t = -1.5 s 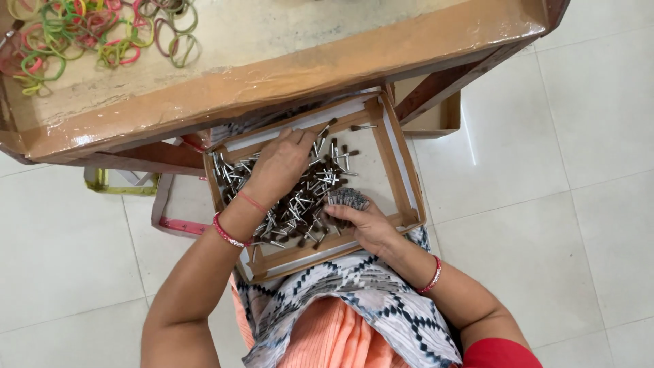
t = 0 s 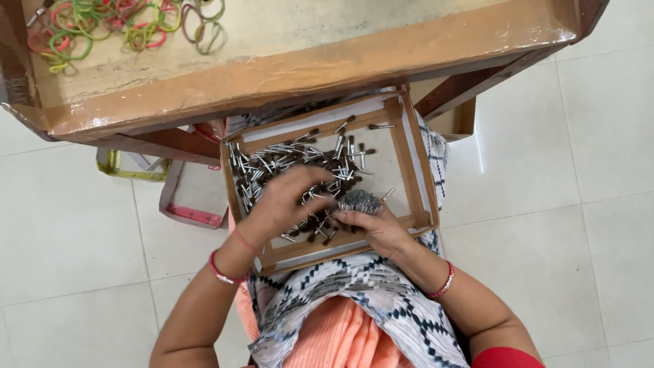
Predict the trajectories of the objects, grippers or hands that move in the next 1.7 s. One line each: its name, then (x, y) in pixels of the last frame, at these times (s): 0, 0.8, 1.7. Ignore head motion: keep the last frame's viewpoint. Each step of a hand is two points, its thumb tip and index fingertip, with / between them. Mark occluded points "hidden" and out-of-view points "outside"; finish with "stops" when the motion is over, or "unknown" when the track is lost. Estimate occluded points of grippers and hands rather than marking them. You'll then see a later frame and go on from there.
bundle of small metal-stemmed brushes: (359, 203) (355, 204) (372, 190)
left hand: (324, 195)/(325, 173) (333, 224)/(342, 208) (361, 233)/(357, 186)
right hand: (343, 215)/(339, 202) (347, 197)/(338, 198) (363, 190)/(356, 185)

